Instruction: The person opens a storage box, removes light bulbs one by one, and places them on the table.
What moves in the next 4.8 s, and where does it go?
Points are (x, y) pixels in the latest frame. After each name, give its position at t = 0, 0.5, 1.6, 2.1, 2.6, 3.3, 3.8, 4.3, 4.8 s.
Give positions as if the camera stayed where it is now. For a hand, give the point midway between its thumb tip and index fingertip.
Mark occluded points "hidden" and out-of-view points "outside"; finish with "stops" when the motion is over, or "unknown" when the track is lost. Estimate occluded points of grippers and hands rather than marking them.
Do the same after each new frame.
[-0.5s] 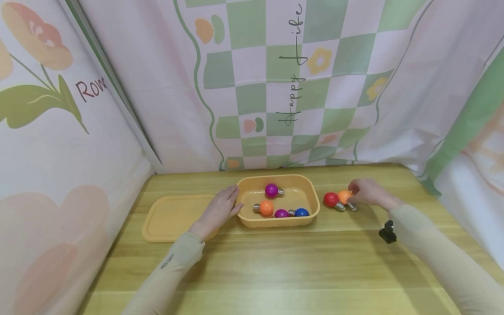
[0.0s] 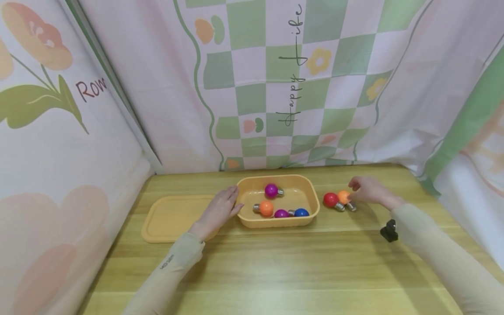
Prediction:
blue light bulb: (300, 213) (300, 213) (300, 213) (300, 213) (298, 213) (297, 211) (297, 208) (305, 202) (312, 195)
right hand: (359, 193) (350, 186) (317, 196) (305, 205) (305, 211) (307, 213) (307, 212) (311, 204) (318, 195)

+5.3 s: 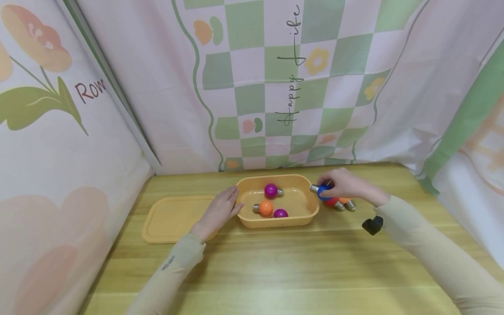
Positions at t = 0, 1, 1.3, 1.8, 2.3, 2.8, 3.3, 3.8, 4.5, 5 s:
blue light bulb: (324, 192) (351, 195) (359, 197) (366, 200) (370, 206) (367, 206) stops
right hand: (329, 192) (357, 195) (364, 195) (372, 197) (375, 203) stops

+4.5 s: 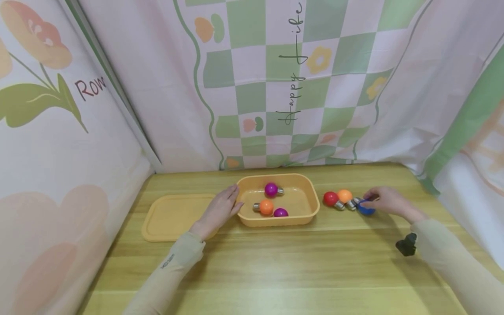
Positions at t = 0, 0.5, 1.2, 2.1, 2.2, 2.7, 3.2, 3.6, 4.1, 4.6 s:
right hand: (373, 202) (374, 203) (374, 195) (340, 185) (337, 185) (319, 190) (305, 200) (298, 206) (290, 212) (289, 213)

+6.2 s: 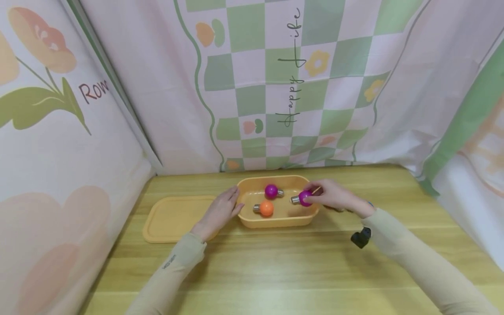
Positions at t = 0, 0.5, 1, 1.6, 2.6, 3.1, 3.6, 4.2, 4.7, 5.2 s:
purple light bulb: (304, 199) (323, 193) (341, 190) (363, 191) (377, 200) (380, 205) stops
right hand: (314, 197) (333, 191) (350, 189) (374, 188) (390, 196) (390, 200) stops

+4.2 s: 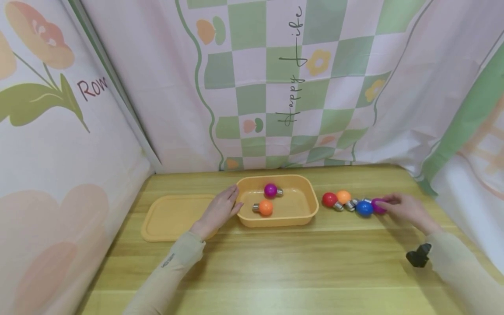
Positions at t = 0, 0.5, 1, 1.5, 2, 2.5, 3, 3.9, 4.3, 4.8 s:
right hand: (390, 202) (391, 202) (391, 201) (391, 201) (390, 200) (389, 200) (391, 199) (374, 183) (347, 177) (316, 176)

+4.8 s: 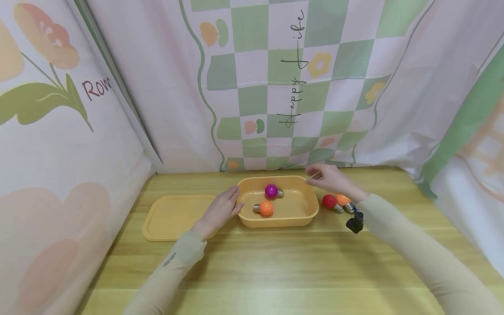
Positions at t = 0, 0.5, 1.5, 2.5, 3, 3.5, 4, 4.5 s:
purple light bulb: (272, 192) (272, 192) (271, 191) (272, 197) (274, 198) (279, 195) (295, 185) (315, 186)
right hand: (317, 178) (295, 180) (281, 189) (284, 198) (287, 200) (291, 197) (307, 187) (326, 188)

